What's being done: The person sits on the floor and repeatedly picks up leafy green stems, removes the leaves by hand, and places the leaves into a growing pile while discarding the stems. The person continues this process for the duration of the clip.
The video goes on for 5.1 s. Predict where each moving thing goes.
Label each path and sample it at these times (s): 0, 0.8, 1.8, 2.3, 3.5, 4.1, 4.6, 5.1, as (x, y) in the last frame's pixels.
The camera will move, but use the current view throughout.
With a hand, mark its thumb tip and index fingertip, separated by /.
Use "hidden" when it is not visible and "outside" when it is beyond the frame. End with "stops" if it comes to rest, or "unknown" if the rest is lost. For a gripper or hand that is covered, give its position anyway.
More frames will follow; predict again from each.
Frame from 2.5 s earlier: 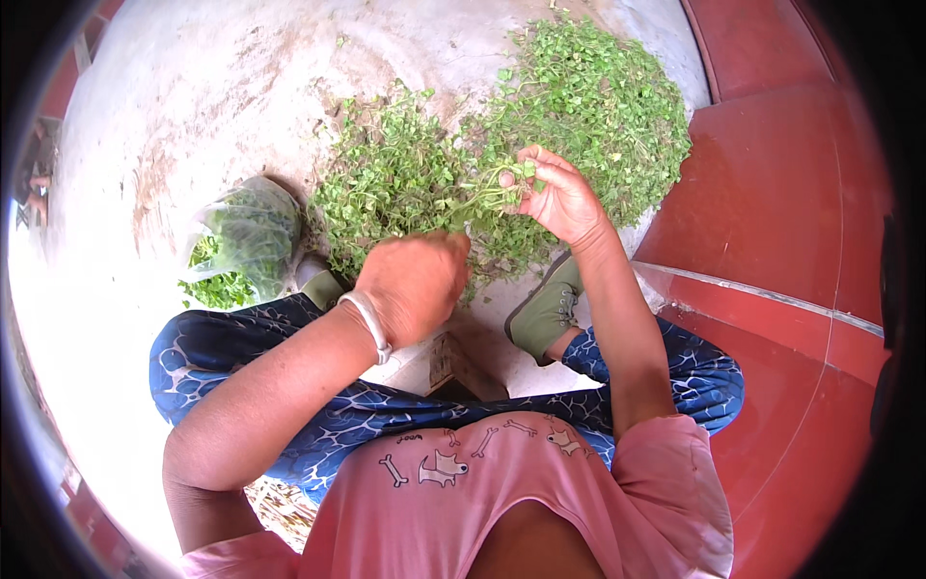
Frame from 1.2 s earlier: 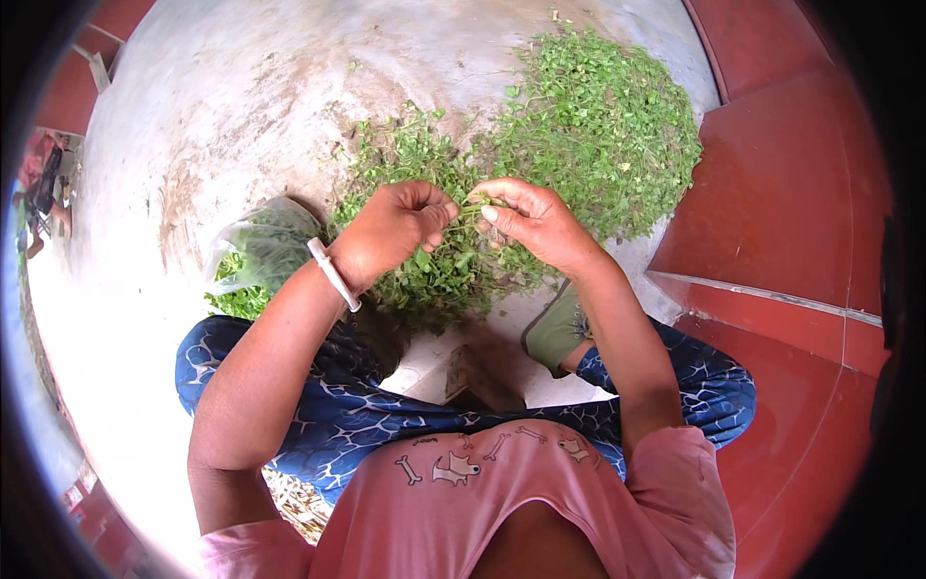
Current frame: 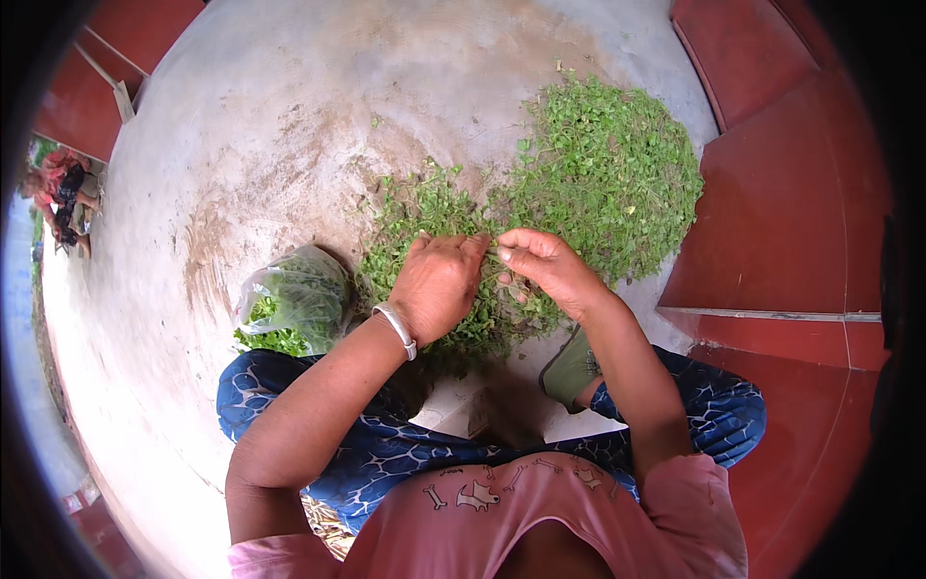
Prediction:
small bunch of leafy green stems: hidden (443, 259) (454, 267) (449, 243) (432, 232) (416, 209) (439, 222) (437, 227)
leafy green sprig: (493, 249) (545, 229) (523, 228) (488, 236) hidden hidden hidden hidden
left hand: (468, 271)/(479, 244) (452, 228)/(456, 244) (463, 263)/(463, 266) (474, 247)/(473, 249) (437, 201)/(447, 219) (444, 202)/(436, 219) (468, 225)/(458, 232) (459, 228)/(464, 242)
right hand: (502, 253)/(492, 255) (547, 202)/(540, 202) (539, 199)/(536, 201) (503, 222)/(494, 226) (455, 337)/(456, 320) (518, 279)/(515, 269) (510, 274)/(506, 269) (519, 230)/(513, 230)

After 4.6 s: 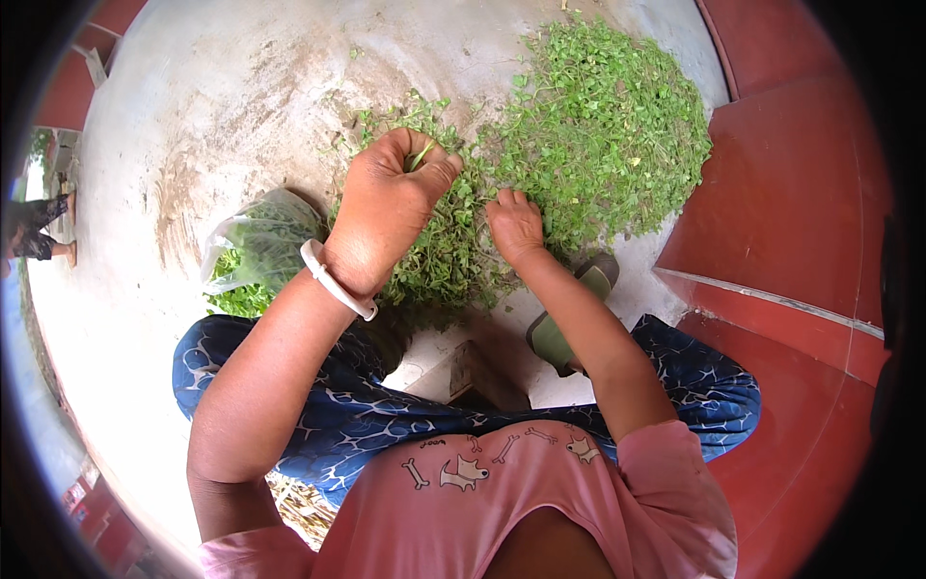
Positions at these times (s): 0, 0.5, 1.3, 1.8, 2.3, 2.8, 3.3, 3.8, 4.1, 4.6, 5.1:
small bunch of leafy green stems: (420, 156) (418, 163) (449, 210) (393, 152) (411, 162) (427, 174) (432, 177) (435, 180) (420, 172) (433, 276) (437, 201)
thin green sprig: hidden (508, 193) (480, 198) hidden hidden hidden hidden hidden hidden hidden hidden
leafy green sprig: hidden hidden hidden hidden hidden hidden hidden hidden (544, 219) (489, 243) (473, 203)
left hand: (455, 161)/(442, 170) (445, 165)/(450, 181) (467, 212)/(468, 224) (410, 154)/(414, 169) (435, 165)/(437, 180) (448, 184)/(442, 190) (448, 185)/(447, 192) (450, 189)/(443, 191) (442, 180)/(436, 187) (466, 228)/(473, 236) (465, 204)/(466, 212)
right hand: (499, 219)/(495, 213) (513, 171)/(506, 171) (495, 180)/(478, 178) (506, 249)/(512, 221) (506, 216)/(512, 212) (498, 218)/(508, 201) (488, 262)/(482, 255) (534, 233)/(526, 227) (543, 209)/(541, 205) (501, 235)/(496, 231) (488, 224)/(489, 211)

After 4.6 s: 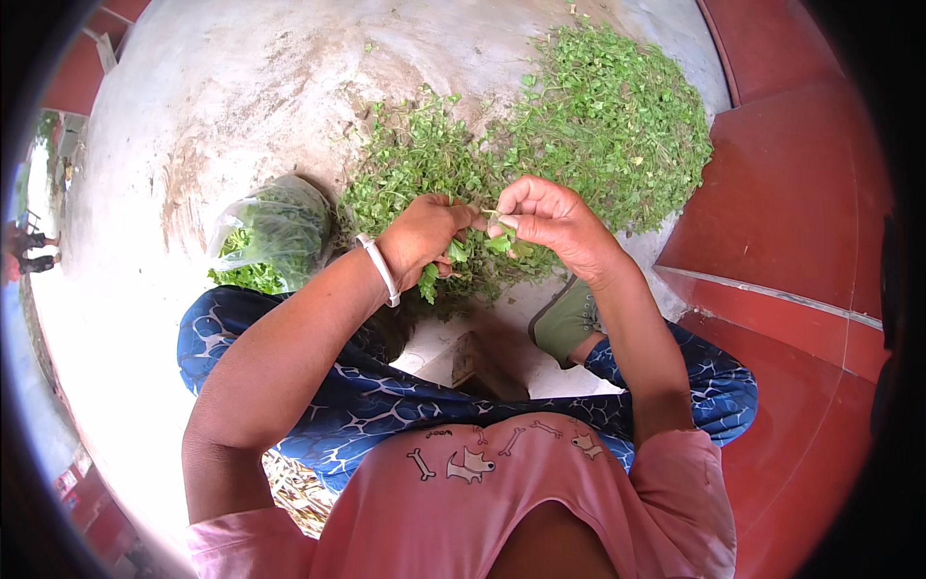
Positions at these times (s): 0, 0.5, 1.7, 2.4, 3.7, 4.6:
small bunch of leafy green stems: (441, 261) (449, 186) (460, 178) (422, 134) (432, 156) (445, 219)
leafy green sprig: (498, 229) (484, 190) (483, 172) hidden hidden hidden
leafy green sprig: hidden hidden hidden hidden (500, 225) (481, 229)
left hand: (475, 214)/(481, 223) (477, 190)/(477, 198) (469, 184)/(467, 191) (444, 135)/(450, 152) (459, 162)/(458, 167) (468, 226)/(465, 229)
right hand: (510, 220)/(505, 217) (497, 212)/(497, 200) (483, 179)/(488, 189) (460, 235)/(470, 239) (508, 226)/(505, 229) (490, 242)/(481, 247)

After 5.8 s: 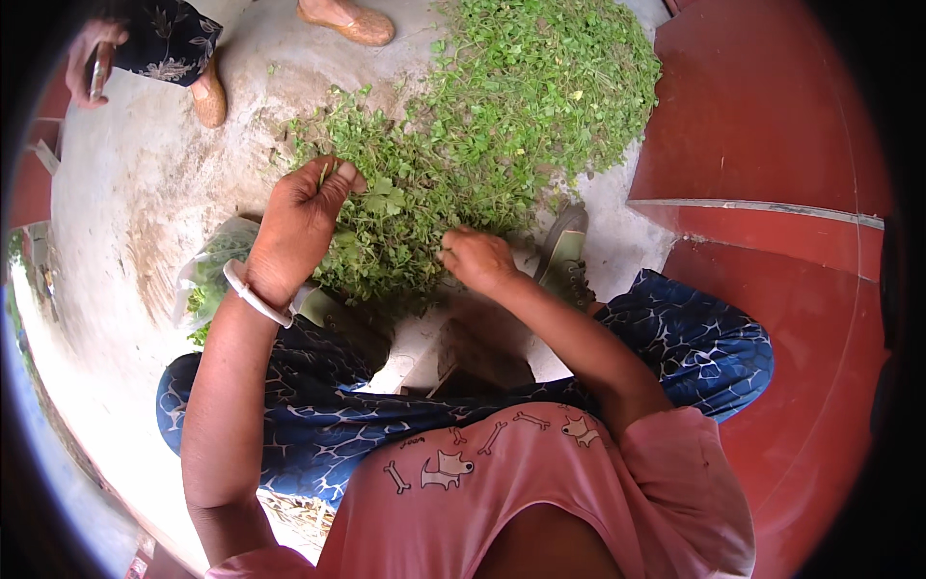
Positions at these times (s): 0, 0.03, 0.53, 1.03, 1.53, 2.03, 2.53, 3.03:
small bunch of leafy green stems: (330, 174) (332, 169) (293, 157) (291, 177) (319, 176) (374, 194) (418, 241) (386, 219)
leafy green sprig with pale root: hidden hidden hidden hidden (530, 182) (476, 174) (448, 182) (453, 212)
left hand: (356, 173)/(362, 192) (357, 169)/(364, 188) (320, 140)/(339, 162) (330, 159)/(326, 187) (357, 180)/(347, 193) (396, 201)/(393, 191) (443, 262)/(450, 235) (414, 228)/(407, 226)
right hand: (441, 255)/(457, 248) (459, 241)/(474, 239) (498, 210)/(506, 209) (533, 193)/(522, 182) (527, 185)/(528, 180) (491, 195)/(490, 194) (468, 205)/(456, 206) (463, 238)/(447, 219)

